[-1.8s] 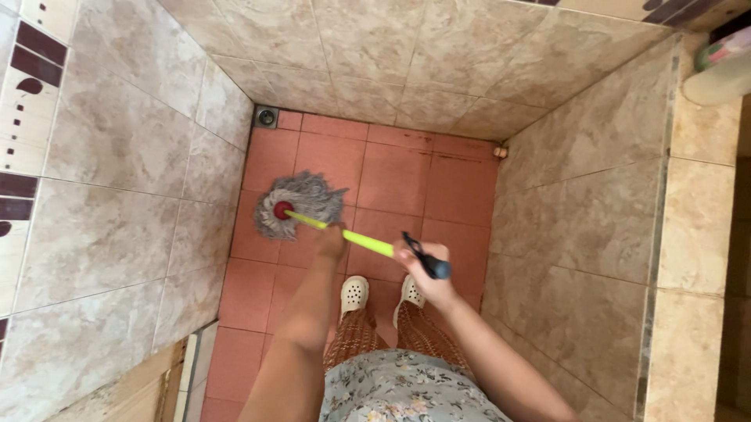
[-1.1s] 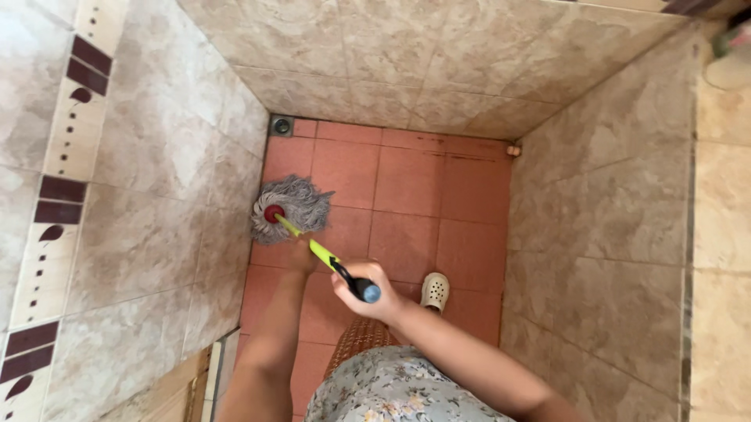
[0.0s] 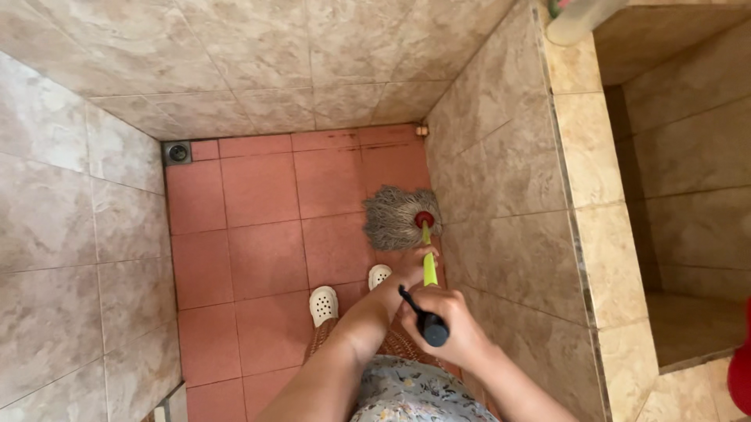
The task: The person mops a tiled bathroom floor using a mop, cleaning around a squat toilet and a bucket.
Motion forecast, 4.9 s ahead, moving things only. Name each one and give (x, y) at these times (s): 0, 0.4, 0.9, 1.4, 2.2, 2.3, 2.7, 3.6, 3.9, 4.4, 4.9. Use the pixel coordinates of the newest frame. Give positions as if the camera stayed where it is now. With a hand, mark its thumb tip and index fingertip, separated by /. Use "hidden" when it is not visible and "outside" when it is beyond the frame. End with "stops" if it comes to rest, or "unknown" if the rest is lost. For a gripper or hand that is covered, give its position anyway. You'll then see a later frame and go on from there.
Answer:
string mop with neon green handle: (428, 260) (421, 275) (330, 287) (228, 300) (371, 298) (406, 297) (478, 296) (360, 314) (294, 323) (235, 335) (313, 351)
left hand: (439, 262)/(438, 255) (423, 277)/(422, 272) (334, 284)/(337, 277) (235, 291)/(238, 287) (378, 286)/(371, 273) (409, 283)/(405, 271) (478, 286)/(476, 271) (357, 309)/(353, 303) (294, 313)/(292, 308) (238, 314)/(238, 311) (331, 324)/(322, 311)
right hand: (407, 316)/(414, 318) (437, 357)/(451, 364) (385, 346)/(399, 349) (269, 326)/(278, 334) (418, 370)/(421, 374) (447, 380)/(453, 382) (504, 377)/(508, 377) (433, 356)/(449, 362) (346, 358)/(359, 364) (272, 373)/(280, 379) outside

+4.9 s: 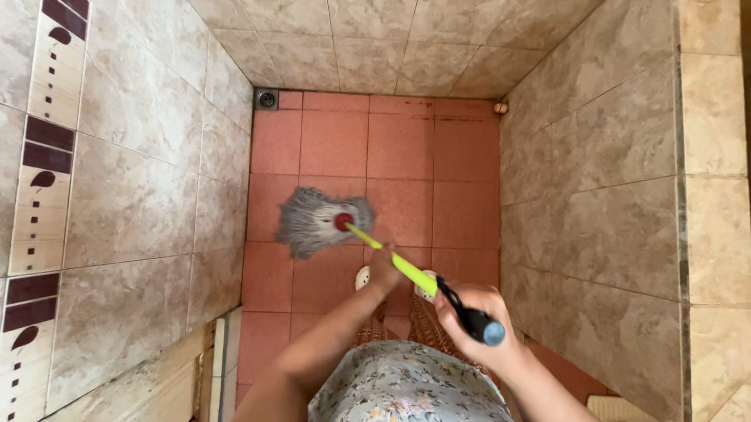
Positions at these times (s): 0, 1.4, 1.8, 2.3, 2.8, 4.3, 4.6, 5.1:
string mop with neon green handle: (397, 260) (461, 274) (361, 266) (318, 276) (423, 296) (433, 336) (356, 326) (313, 343)
left hand: (401, 258)/(393, 245) (450, 279)/(448, 273) (360, 267)/(356, 263) (315, 266)/(315, 258) (416, 282)/(410, 272) (418, 322)/(416, 317) (350, 311)/(347, 305) (317, 324)/(314, 316)
right hand: (441, 306)/(445, 314) (543, 343)/(560, 352) (423, 300)/(433, 309) (365, 307)/(367, 312) (490, 367)/(495, 373) outside (412, 386)/(414, 389) (358, 392)/(356, 398)

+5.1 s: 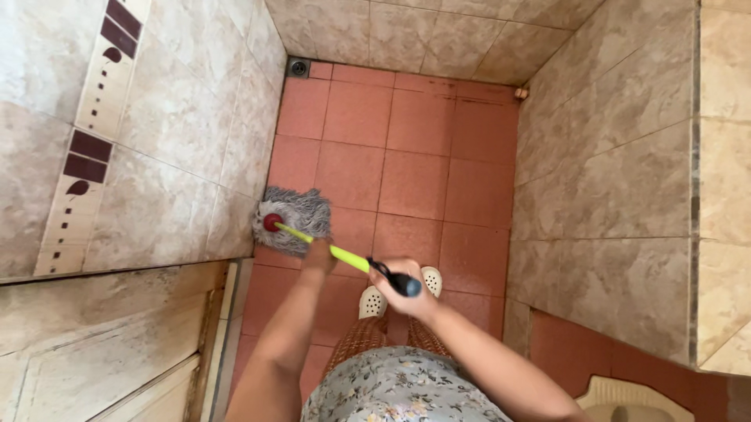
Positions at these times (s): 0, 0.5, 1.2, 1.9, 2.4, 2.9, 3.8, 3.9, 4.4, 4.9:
string mop with neon green handle: (334, 251) (406, 281) (498, 285) (394, 298) (357, 290) (445, 331) (564, 381) (568, 387) (466, 359) (335, 341)
left hand: (335, 252)/(333, 244) (417, 281)/(417, 275) (497, 294)/(497, 294) (381, 299)/(380, 293) (351, 290)/(348, 280) (432, 319)/(436, 315) (549, 369)/(551, 368) (546, 369)/(550, 368) (448, 345)/(453, 337) (332, 328)/(332, 325)
right hand: (378, 272)/(376, 278) (421, 341)/(427, 350) (467, 325)/(474, 329) (447, 364)/(457, 374) (411, 320)/(408, 328) (513, 390)/(507, 390) outside outside outside (388, 372)/(384, 380)

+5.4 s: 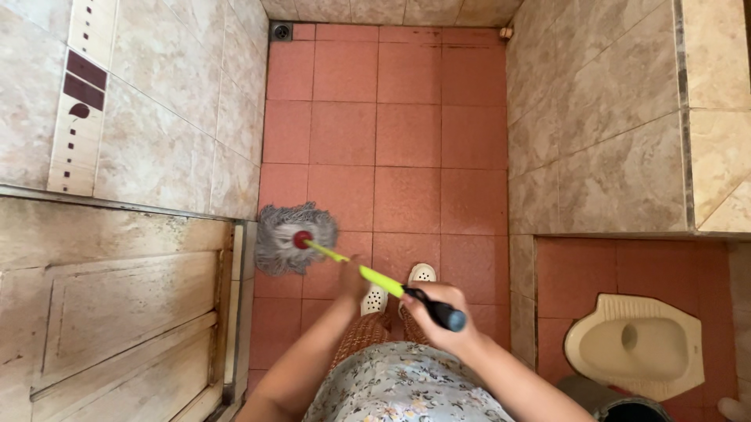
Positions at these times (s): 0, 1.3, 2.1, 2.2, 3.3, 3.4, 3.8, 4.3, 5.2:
string mop with neon green handle: (364, 271) (481, 311) (345, 292) (340, 293) (545, 363) (545, 365) (560, 395) (469, 383) (383, 374)
left hand: (367, 272)/(366, 256) (481, 313)/(478, 304) (344, 286)/(340, 280) (340, 287)/(335, 282) (535, 334)/(537, 326) (537, 339)/(538, 333) (539, 371)/(538, 363) (451, 354)/(448, 354) (375, 346)/(377, 345)
right hand: (406, 302)/(408, 311) (481, 394)/(482, 391) (395, 314)/(394, 324) (388, 318)/(391, 329) outside outside outside outside outside

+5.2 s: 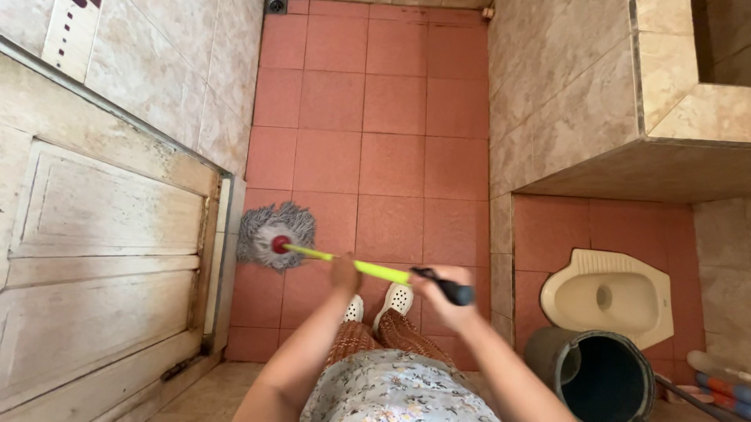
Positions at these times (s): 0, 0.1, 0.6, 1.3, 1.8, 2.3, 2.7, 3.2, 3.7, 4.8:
string mop with neon green handle: (359, 266) (381, 266) (462, 271) (466, 296) (347, 289) (347, 296) (437, 301) (525, 302) (528, 249) (555, 299)
left hand: (354, 262)/(357, 263) (382, 272)/(381, 269) (472, 272)/(473, 264) (462, 304)/(459, 298) (344, 291)/(344, 291) (352, 290)/(355, 292) (442, 305)/(446, 296) (515, 310)/(516, 309) (503, 250)/(506, 252) (511, 303)/(511, 317)
right hand: (417, 281)/(412, 286) (439, 288)/(433, 291) (436, 303)/(438, 304) (497, 362)/(519, 373) (399, 330)/(416, 340) (400, 331)/(395, 337) (463, 364)/(465, 370) (535, 343)/(541, 356) (554, 289)/(560, 306) (578, 269)/(585, 287)

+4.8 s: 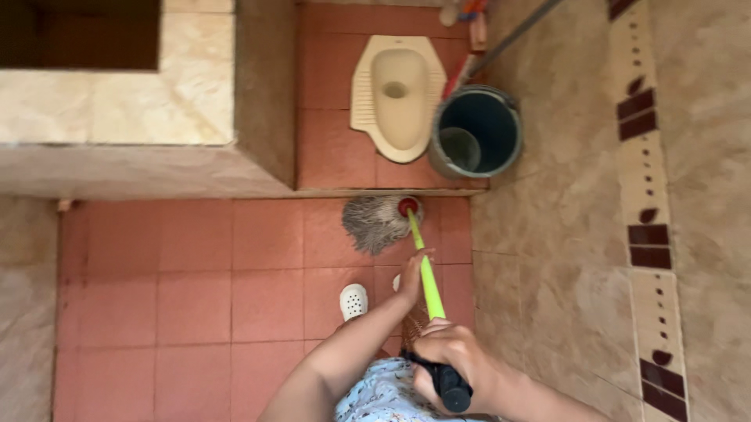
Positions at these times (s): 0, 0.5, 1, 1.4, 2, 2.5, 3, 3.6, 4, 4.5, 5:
string mop with neon green handle: (425, 264) (480, 268) (448, 297) (365, 294) (492, 311) (569, 305) (537, 309) (523, 414) outside outside (485, 337)
left hand: (421, 253)/(433, 250) (479, 272)/(480, 268) (443, 300)/(442, 292) (358, 291)/(361, 276) (477, 311)/(486, 295) (539, 304)/(552, 296) (503, 299)/(504, 282) (490, 396)/(494, 383) outside (473, 418)/(477, 415) (454, 313)/(466, 292)
right hand: (418, 372)/(438, 370) (476, 352)/(476, 351) (565, 395)/(576, 409) (473, 315)/(464, 330) (632, 397)/outside (702, 413)/outside (594, 408)/outside outside outside outside outside

